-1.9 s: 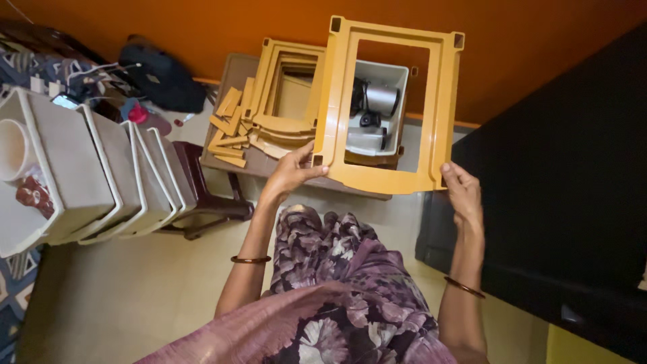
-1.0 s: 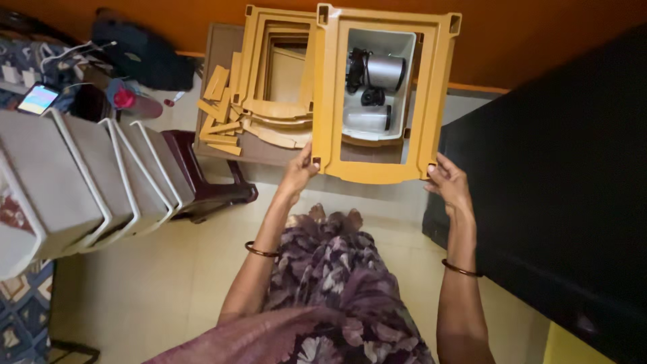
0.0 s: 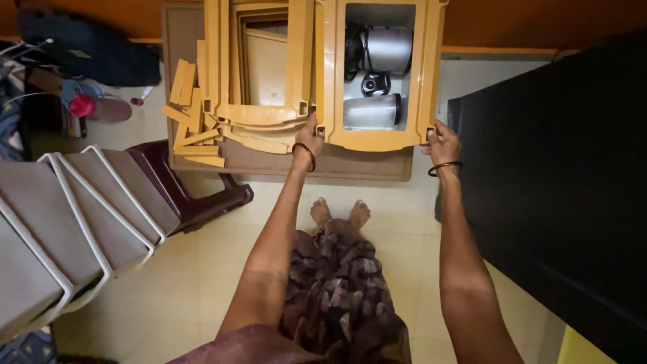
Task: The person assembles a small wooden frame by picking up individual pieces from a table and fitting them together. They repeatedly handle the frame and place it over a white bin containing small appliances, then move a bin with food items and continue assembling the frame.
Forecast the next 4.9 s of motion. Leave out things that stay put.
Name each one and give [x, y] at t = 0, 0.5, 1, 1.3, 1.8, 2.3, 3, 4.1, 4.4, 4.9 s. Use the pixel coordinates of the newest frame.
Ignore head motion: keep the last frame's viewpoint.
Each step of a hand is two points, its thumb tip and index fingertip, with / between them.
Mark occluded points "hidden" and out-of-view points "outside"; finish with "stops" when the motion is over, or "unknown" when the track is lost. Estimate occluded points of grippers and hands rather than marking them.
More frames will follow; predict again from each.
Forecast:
left hand: [318, 132]/[315, 110] [322, 130]/[319, 107] [324, 133]/[318, 112] [322, 134]/[319, 109] [323, 139]/[320, 123] [325, 149]/[320, 125] [325, 145]/[318, 124] [337, 98]/[312, 85] [339, 94]/[314, 83] [339, 76]/[318, 47]
right hand: [430, 132]/[432, 119] [432, 130]/[431, 118] [433, 129]/[430, 115] [433, 131]/[429, 117] [429, 135]/[436, 118] [328, 157]/[319, 128] [327, 145]/[317, 124] [424, 103]/[436, 94] [423, 103]/[436, 93] [424, 98]/[438, 89]

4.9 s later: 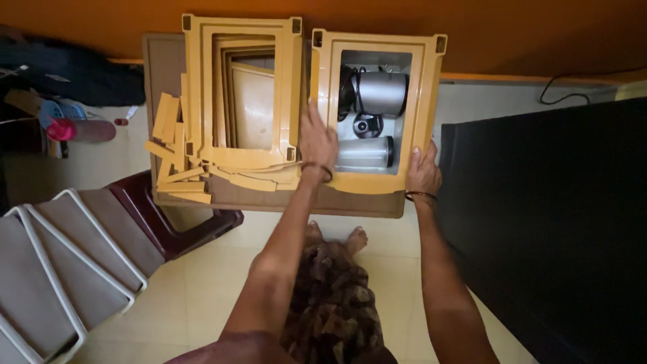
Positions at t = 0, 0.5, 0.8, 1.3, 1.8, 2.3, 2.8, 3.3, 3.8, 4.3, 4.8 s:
yellow rectangular plastic frame: [371, 111] [370, 109] [372, 109] [381, 104] [382, 105] [372, 109] [370, 104] [370, 107] [371, 95] [364, 97] [364, 97]
left hand: [328, 127]/[307, 98] [332, 74]/[314, 43] [333, 70]/[314, 40] [341, 66]/[322, 37] [340, 70]/[322, 41] [338, 83]/[314, 55] [337, 140]/[314, 114] [336, 140]/[314, 115] [337, 132]/[314, 106] [334, 202]/[316, 171] [319, 209]/[299, 181]
right hand: [416, 149]/[430, 138] [416, 146]/[430, 134] [419, 140]/[436, 128] [423, 59]/[451, 25] [423, 57]/[450, 25] [410, 88]/[433, 54] [401, 148]/[422, 121] [400, 149]/[418, 124] [401, 139]/[419, 113] [394, 197]/[410, 172] [396, 216]/[410, 197]

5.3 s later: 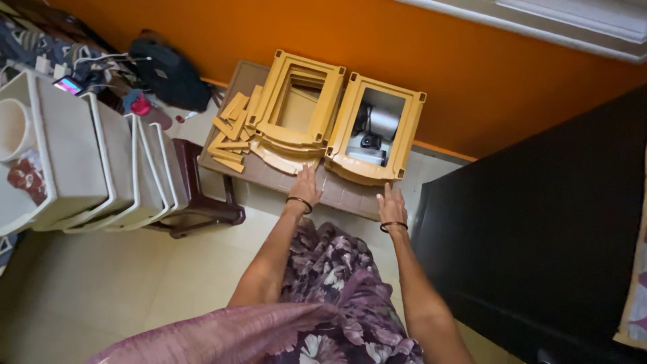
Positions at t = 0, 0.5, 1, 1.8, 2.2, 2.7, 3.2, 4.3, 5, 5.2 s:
white bin with food tub and dates packet: [35, 154] [35, 154] [35, 154] [35, 154] [35, 154] [35, 154] [39, 169] [37, 166] [76, 131] [138, 127]
left hand: [322, 191]/[310, 165] [312, 188]/[297, 162] [273, 187]/[256, 162] [207, 209]/[181, 185] [159, 219]/[130, 197] [51, 231]/[47, 216] [16, 240]/outside [10, 250]/outside [29, 224]/[12, 190] [87, 210]/[74, 178]
right hand: [378, 195]/[388, 182] [359, 184]/[367, 172] [301, 180]/[307, 166] [207, 200]/[208, 187] [158, 210]/[160, 195] [95, 217]/[96, 199] [58, 216]/[61, 196] [77, 209]/[78, 184] [136, 194]/[140, 171] [189, 194]/[195, 174]

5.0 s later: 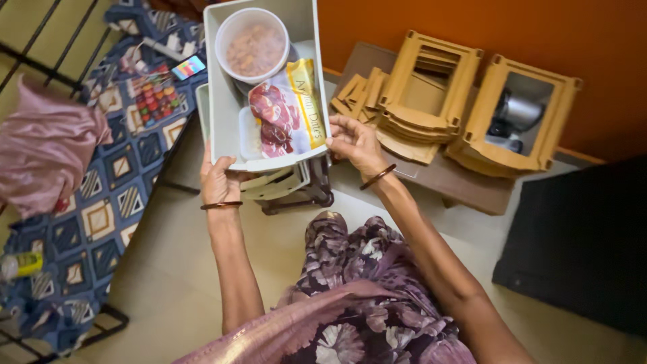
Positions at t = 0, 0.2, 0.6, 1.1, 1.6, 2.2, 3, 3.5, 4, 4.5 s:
white bin with food tub and dates packet: [267, 83] [316, 84] [431, 110] [505, 145] [520, 158] [519, 151] [532, 133] [532, 132] [536, 106] [538, 104]
left hand: [232, 159]/[219, 129] [275, 154]/[263, 125] [377, 154]/[372, 126] [442, 171]/[442, 150] [465, 183]/[458, 162] [468, 181]/[462, 164] [465, 177]/[475, 155] [459, 190]/[473, 173] [468, 162]/[478, 146] [459, 161]/[474, 145]
right hand: [330, 142]/[329, 122] [375, 147]/[375, 130] [476, 171]/[476, 159] [536, 204]/[538, 195] [550, 215]/[552, 207] [549, 209]/[550, 202] [547, 209]/[548, 194] [527, 224]/[532, 197] [528, 203]/[537, 171] [527, 202]/[538, 166]

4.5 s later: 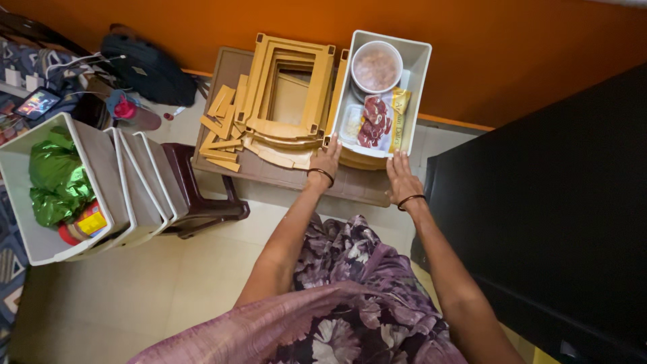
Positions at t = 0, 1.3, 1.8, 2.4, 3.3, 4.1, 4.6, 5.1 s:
white bin with food tub and dates packet: [379, 94] [383, 97] [354, 83] stops
short yellow connector post: [224, 145] [224, 145] [224, 145] [224, 145] [224, 145] [224, 145] [224, 145] [210, 157]
left hand: [327, 162]/[338, 143] [336, 163]/[341, 145] [336, 164]/[341, 144] [336, 167]/[339, 145] [298, 178]/[298, 160] [228, 179]/[220, 166] [226, 173]/[227, 170] [225, 170]/[225, 169]
right hand: [390, 193]/[391, 157] [390, 193]/[392, 160] [397, 183]/[405, 152] [394, 186]/[404, 149] [325, 190]/[339, 159] [237, 175]/[235, 161] [220, 167]/[212, 156] [219, 160]/[219, 156]

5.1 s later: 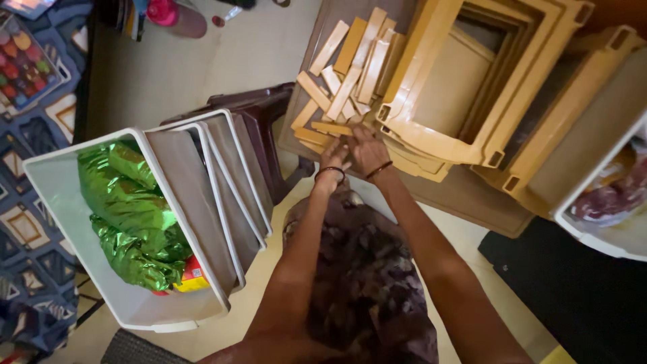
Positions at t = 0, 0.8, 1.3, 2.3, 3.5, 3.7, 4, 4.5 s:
short yellow connector post: [335, 128] [428, 193] [533, 220] outside [612, 188] [598, 169] [582, 143] [559, 52]
left hand: [346, 146]/[340, 138] [426, 193]/[429, 197] [503, 212]/[506, 213] [620, 257]/[643, 222] outside [638, 218]/outside [623, 184]/[631, 147] [590, 80]/[605, 33]
right hand: [353, 145]/[352, 136] [445, 240]/[439, 226] [549, 279]/[560, 266] outside outside outside [598, 227]/[607, 208] [534, 207]/[553, 178]

